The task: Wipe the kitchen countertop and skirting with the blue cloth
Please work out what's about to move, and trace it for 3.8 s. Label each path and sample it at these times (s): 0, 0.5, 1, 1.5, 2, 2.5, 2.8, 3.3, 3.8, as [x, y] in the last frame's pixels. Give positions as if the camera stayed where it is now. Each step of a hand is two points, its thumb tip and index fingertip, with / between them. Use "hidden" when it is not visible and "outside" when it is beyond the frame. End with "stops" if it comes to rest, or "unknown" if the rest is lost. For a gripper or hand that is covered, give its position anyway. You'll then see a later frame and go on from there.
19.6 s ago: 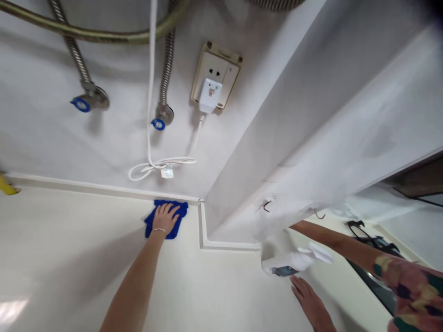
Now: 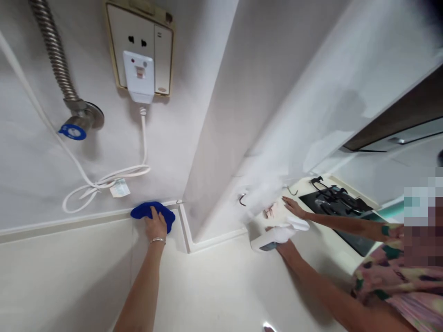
blue cloth: [153, 216] [162, 236] [161, 273] [156, 261] [163, 226] [169, 272] outside outside outside
left hand: [161, 213]/[153, 207] [164, 235]/[161, 227] [174, 250]/[173, 239] [176, 263]/[173, 243] [179, 222]/[177, 211] [187, 274]/[186, 255] outside/[227, 331] outside outside

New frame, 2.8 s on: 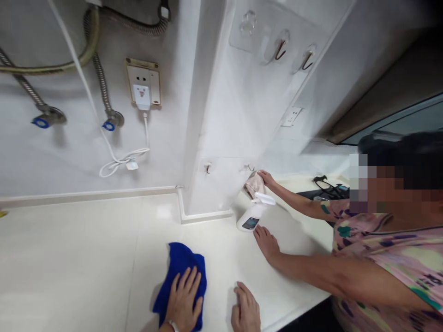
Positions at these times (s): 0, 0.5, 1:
blue cloth: [180, 284] outside outside
left hand: [196, 296]/[201, 273] outside/[94, 325] outside

